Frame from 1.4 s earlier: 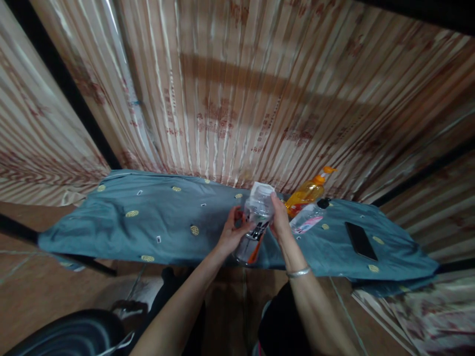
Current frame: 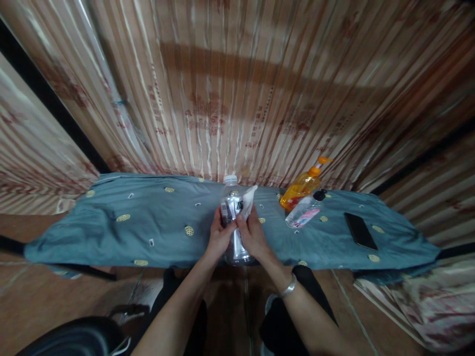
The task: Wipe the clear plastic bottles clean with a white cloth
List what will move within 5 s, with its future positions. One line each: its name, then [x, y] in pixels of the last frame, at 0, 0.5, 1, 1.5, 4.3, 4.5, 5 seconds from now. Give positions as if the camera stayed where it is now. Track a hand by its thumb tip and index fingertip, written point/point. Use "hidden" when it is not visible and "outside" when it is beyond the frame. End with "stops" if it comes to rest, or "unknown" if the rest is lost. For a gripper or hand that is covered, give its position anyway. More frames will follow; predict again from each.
clear plastic bottle with orange and black label: [235, 220] [262, 241] [233, 221] [258, 252] [197, 203] [192, 202] [185, 201]
white cloth: [248, 201] [266, 192] [240, 203] [262, 203] [267, 209] [251, 211] [248, 238]
left hand: [235, 213]/[233, 206] [257, 234]/[252, 221] [231, 212]/[231, 208] [261, 241]/[256, 228] [202, 199]/[189, 191] [200, 199]/[184, 190] [189, 196]/[177, 191]
right hand: [239, 212]/[240, 196] [266, 197]/[262, 198] [233, 223]/[236, 200] [265, 199]/[260, 203] [262, 217]/[263, 213] [246, 215]/[245, 207] [258, 249]/[244, 237]

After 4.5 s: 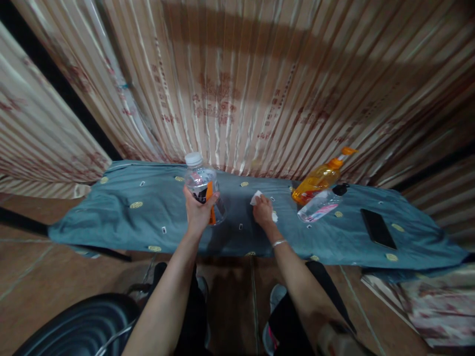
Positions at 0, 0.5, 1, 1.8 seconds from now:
clear plastic bottle with orange and black label: [203, 191] [196, 190] [203, 189] [213, 187]
white cloth: [261, 203] [258, 229] [242, 205] [258, 226]
left hand: [211, 188]/[195, 179] [200, 185]/[187, 180] [208, 185]/[197, 177] [226, 194]/[202, 177]
right hand: [256, 206]/[255, 198] [268, 240]/[254, 229] [239, 210]/[237, 201] [259, 239]/[252, 217]

